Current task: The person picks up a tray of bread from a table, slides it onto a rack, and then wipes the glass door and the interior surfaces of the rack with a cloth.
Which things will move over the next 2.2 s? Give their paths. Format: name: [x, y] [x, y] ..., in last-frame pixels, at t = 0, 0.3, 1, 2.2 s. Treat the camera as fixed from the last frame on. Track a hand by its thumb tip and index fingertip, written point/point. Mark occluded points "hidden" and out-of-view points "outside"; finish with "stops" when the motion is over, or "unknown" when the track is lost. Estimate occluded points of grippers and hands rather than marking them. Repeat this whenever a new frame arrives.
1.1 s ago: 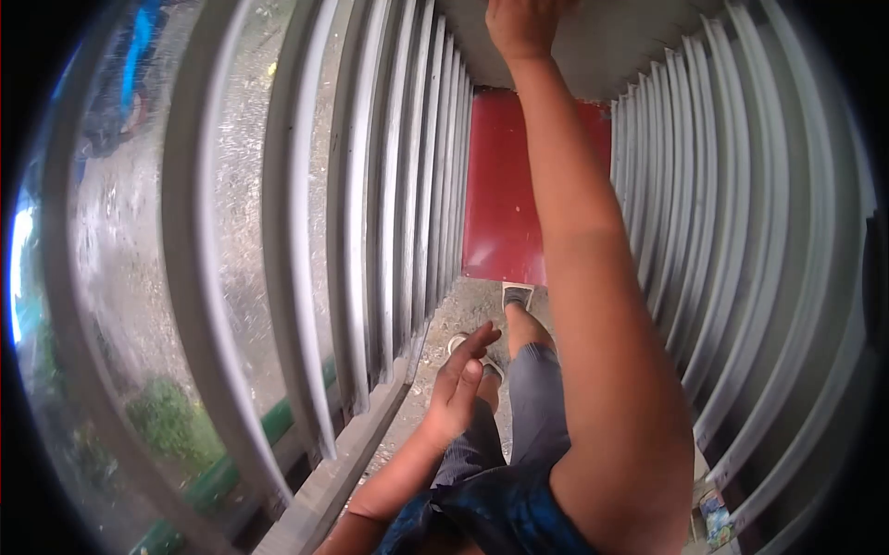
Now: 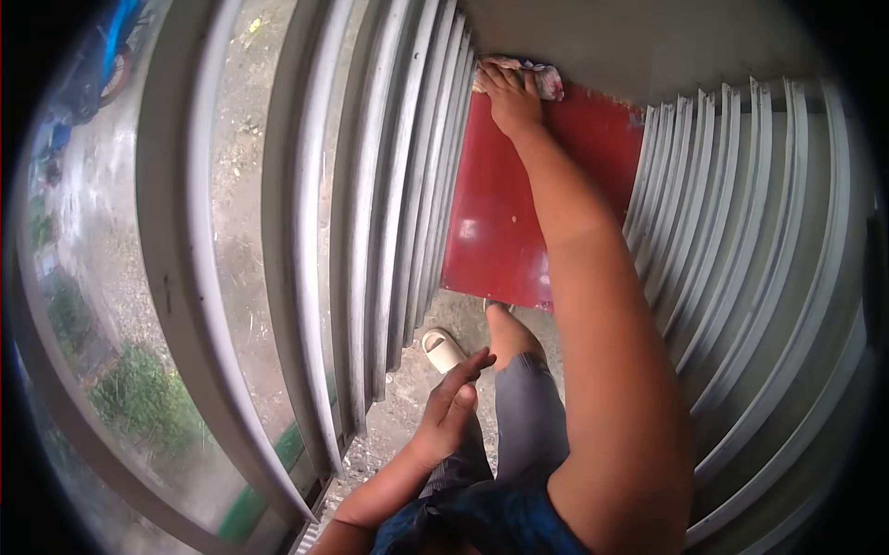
white and pink patterned cloth: [528, 76] [558, 91] [564, 97] [524, 85]
left hand: [473, 389]/[482, 353] [454, 394]/[468, 353] [459, 399]/[474, 366] [464, 397]/[477, 365]
right hand: [495, 90]/[482, 70] [538, 79]/[536, 72] [568, 90]/[582, 95] [522, 88]/[532, 92]

